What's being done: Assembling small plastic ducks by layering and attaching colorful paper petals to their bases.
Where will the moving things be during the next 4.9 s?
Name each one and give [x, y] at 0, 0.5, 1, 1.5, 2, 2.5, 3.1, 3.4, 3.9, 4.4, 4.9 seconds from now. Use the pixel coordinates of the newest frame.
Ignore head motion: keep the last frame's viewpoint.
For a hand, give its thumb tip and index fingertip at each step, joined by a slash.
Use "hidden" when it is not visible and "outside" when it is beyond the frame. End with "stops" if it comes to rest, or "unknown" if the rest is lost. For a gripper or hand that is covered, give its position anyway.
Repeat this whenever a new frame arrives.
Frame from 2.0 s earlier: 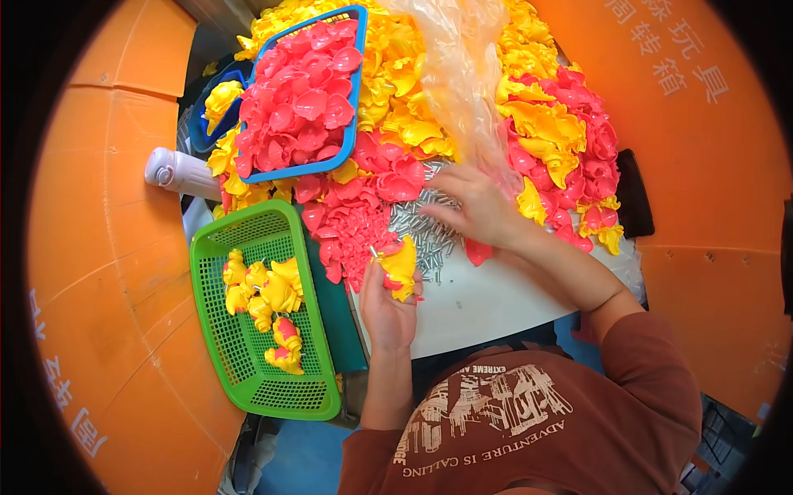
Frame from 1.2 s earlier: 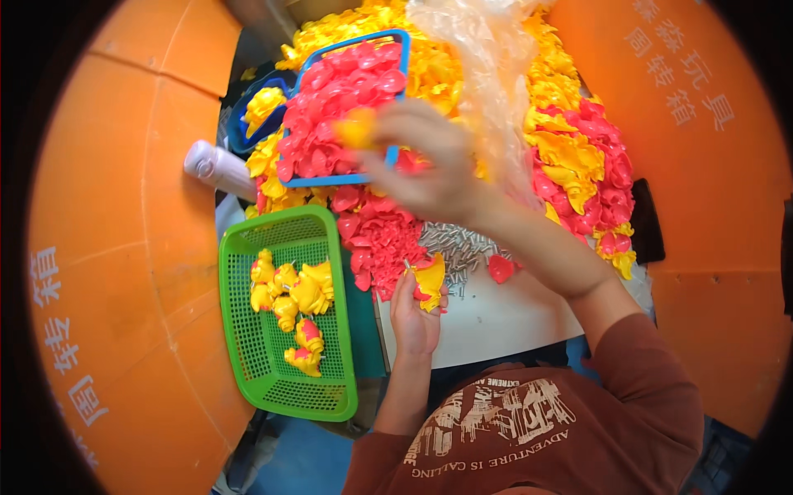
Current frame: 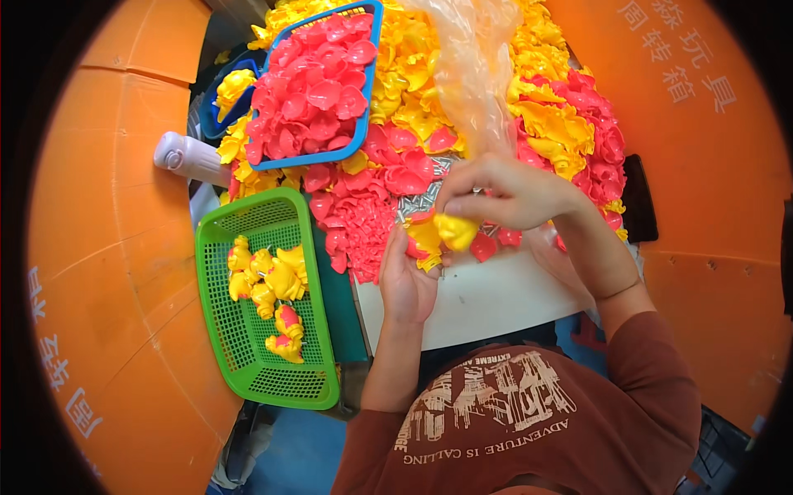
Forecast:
yellow toy body with red belly and pin: [424, 241] [440, 252] [436, 261] [448, 255] [452, 254] [282, 262] [286, 226] stops
yellow toy body half: [455, 230] [442, 239] [441, 252] [455, 261] [456, 260] hidden hidden hidden hidden hidden hidden
yellow toy body half: [537, 205] [537, 205] [537, 205] [537, 205] [537, 205] [532, 204] [415, 238] [417, 242] [419, 248] [422, 253] [443, 252]
left hand: [399, 229]/[420, 214] [411, 233]/[432, 213] [406, 245]/[424, 217] [461, 271]/[435, 228] [462, 274]/[437, 234] [297, 269]/[266, 263] [422, 244]/[407, 219] [420, 244]/[408, 224] [432, 243]/[429, 228] [437, 244]/[433, 236] [444, 248]/[439, 236]
right hand: [451, 199]/[443, 199] [458, 274]/[432, 216] [455, 278]/[431, 240] [471, 235]/[444, 224] [470, 236]/[457, 224] [508, 200]/[517, 177] [452, 210]/[455, 204] [448, 218]/[451, 217] [437, 233]/[428, 230] [436, 235]/[433, 233] [442, 220]/[440, 205]

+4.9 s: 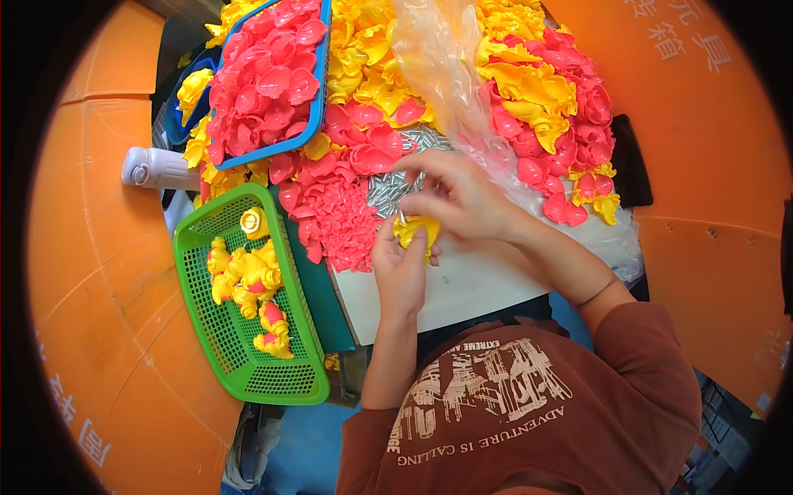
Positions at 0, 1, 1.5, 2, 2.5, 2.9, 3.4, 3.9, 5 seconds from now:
yellow toy body half: [418, 233] [414, 220] [409, 220] [396, 222] [350, 253] [340, 255] [384, 258] [392, 261] [374, 241]
small metal pin: [403, 217] [396, 210] [394, 212] [381, 222] [332, 247] [322, 251] [367, 231] [378, 234] [352, 226]
red petal-shaped piece: hidden [409, 231] [409, 238] [396, 245] [353, 269] [343, 270] [384, 265] [391, 269] [368, 253]
small red ridged strip: hidden hidden hidden hidden hidden [355, 209] [379, 233] [388, 233] [368, 218]
left hand: [420, 227]/[414, 215] [360, 237]/[400, 201] [367, 233]/[403, 199] [359, 240]/[396, 206] [324, 260]/[349, 229] [315, 264]/[340, 232] [356, 247]/[386, 223] [364, 247]/[393, 229] [342, 235]/[372, 212]
right hand: [413, 198]/[410, 182] [429, 233]/[423, 232] [429, 240]/[423, 234] [413, 254]/[415, 242] [370, 220]/[372, 215] [356, 212]/[373, 202] [396, 239]/[388, 229] [410, 238]/[398, 226] [417, 136]/[412, 131]

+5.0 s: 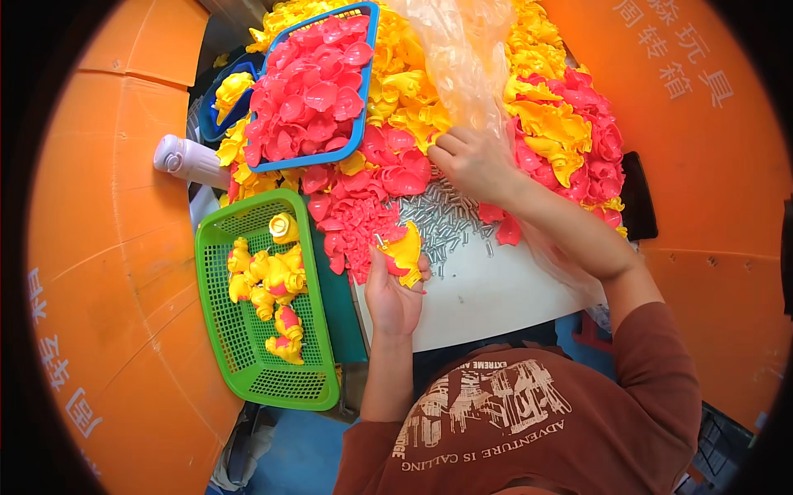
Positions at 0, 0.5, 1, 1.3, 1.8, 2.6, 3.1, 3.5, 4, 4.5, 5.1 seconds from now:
yellow toy body half: [404, 254] [432, 253] [444, 267] [444, 268] [444, 272] [452, 263] [454, 266] [457, 257] [462, 256] [457, 255] [433, 240]
small metal pin: [379, 240] [402, 237] [424, 234] [427, 237] [424, 239] [429, 257] [433, 263] [441, 260] [443, 257] [438, 252] [413, 252]
red petal-shaped piece: [394, 266] [424, 262] [434, 265] [435, 272] [444, 274] [435, 281] hidden hidden hidden hidden hidden
small red ridged strip: [395, 234] hidden hidden hidden hidden [451, 246] [454, 252] [459, 246] [459, 242] [458, 244] [426, 230]
yellow toy body half: [437, 140] [445, 213] [466, 250] [453, 260] [454, 270] [460, 267] [462, 271] [464, 263] [467, 261] [458, 262] [439, 243]
left hand: [369, 247]/[399, 229] [396, 236]/[430, 219] [411, 240]/[440, 224] [411, 251]/[445, 228] [408, 256]/[435, 227] [470, 279]/[449, 237] [469, 286]/[446, 243] [465, 268]/[451, 234] [458, 268]/[450, 234] [458, 265]/[447, 232] [444, 255]/[420, 230]
right hand: [445, 162]/[441, 156] [460, 203]/[437, 186] [466, 226]/[443, 222] [461, 241]/[443, 230] [458, 304]/[444, 258] [479, 246]/[457, 211] [478, 246]/[457, 236] [480, 237]/[461, 226] [475, 229]/[458, 220] [474, 240]/[462, 227] [450, 216]/[433, 229]

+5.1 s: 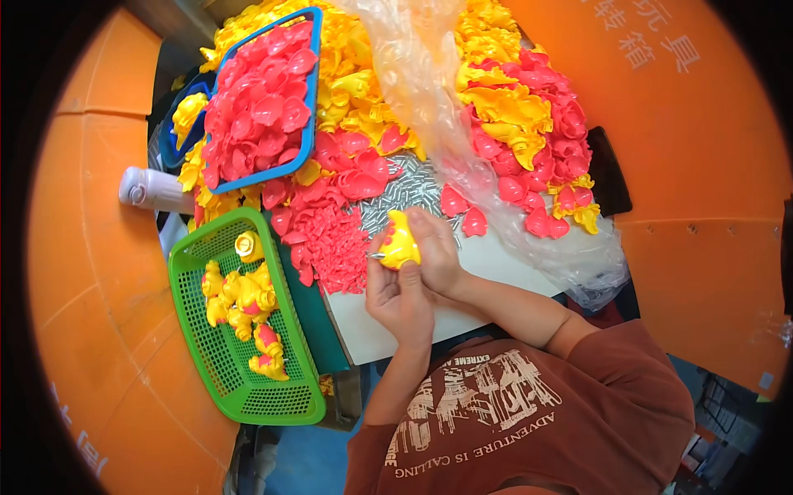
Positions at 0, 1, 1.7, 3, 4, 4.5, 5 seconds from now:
yellow toy body half: [398, 241] [257, 269] stops
yellow toy body half: hidden [379, 256] [398, 252] [419, 273] [397, 239] [397, 238] [391, 244]
small metal pin: hidden hidden [403, 235] [399, 246] [374, 241] [374, 240] [369, 252]
red petal-shaped piece: [454, 200] [454, 200] [454, 200] [454, 200] [393, 257] [388, 260] [382, 271]
left hand: [408, 256]/[382, 233] [368, 254]/[364, 239] [396, 253]/[386, 234] [413, 267]/[411, 250] [358, 248]/[384, 223] [363, 250]/[388, 220] [357, 260]/[383, 228]
right hand: [410, 215]/[395, 230] [439, 240]/[433, 232] [412, 242]/[395, 226] [409, 241]/[398, 227] [417, 263]/[410, 257] [412, 263]/[407, 260] [410, 272]/[405, 265]

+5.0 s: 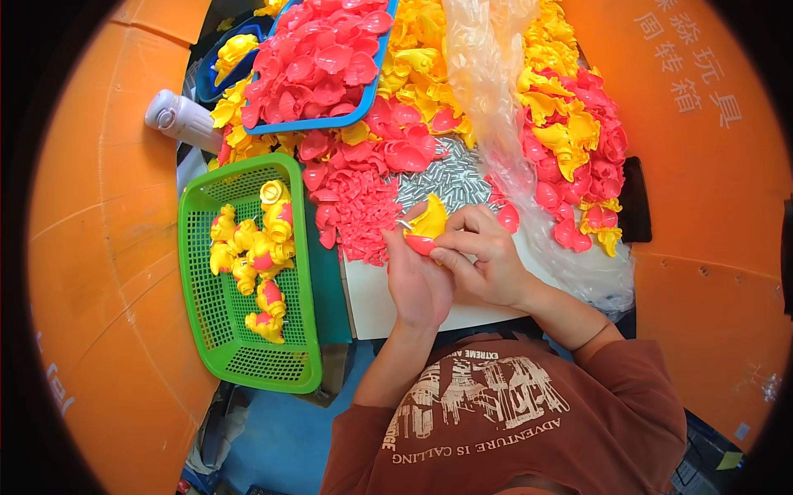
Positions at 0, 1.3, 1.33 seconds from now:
yellow toy body half: [429, 220] [430, 243] [431, 243]
red petal-shaped piece: [420, 244] [425, 260] [425, 260]
right hand: [442, 252]/[438, 245] [457, 219]/[450, 207] [458, 218]/[452, 206]

